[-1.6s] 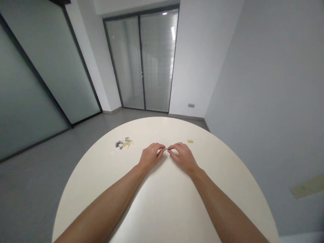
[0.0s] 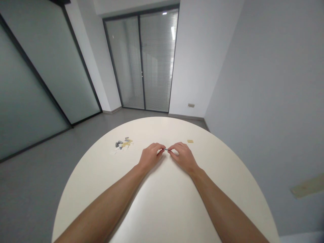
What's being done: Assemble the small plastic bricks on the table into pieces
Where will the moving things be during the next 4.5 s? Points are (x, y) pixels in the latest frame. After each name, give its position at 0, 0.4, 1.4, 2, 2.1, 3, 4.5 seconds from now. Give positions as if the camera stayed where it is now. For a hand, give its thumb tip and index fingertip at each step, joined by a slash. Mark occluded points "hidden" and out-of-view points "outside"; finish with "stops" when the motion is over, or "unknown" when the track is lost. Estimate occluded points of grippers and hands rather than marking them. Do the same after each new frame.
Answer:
small gray brick piece: (166, 150) (167, 150) (166, 150) (166, 150) (166, 150) (165, 152) (157, 139)
left hand: (163, 151)/(165, 149) (163, 151)/(164, 150) (163, 152)/(164, 150) (162, 151)/(164, 150) (162, 151)/(164, 150) (164, 154)/(167, 152) (161, 146)/(158, 141)

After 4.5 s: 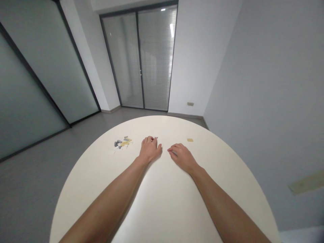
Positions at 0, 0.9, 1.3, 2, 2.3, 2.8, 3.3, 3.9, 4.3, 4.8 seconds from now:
small white brick piece: hidden hidden hidden hidden (156, 146) (158, 146) (159, 146) (165, 151) (165, 150) (167, 148)
left hand: (160, 145)/(157, 140) (157, 144)/(153, 138) (152, 146)/(144, 140) (150, 145)/(141, 140) (152, 146)/(144, 140) (165, 155)/(164, 145) (154, 152)/(160, 144) (159, 156)/(168, 148) (162, 154)/(168, 148) (163, 149)/(165, 147)

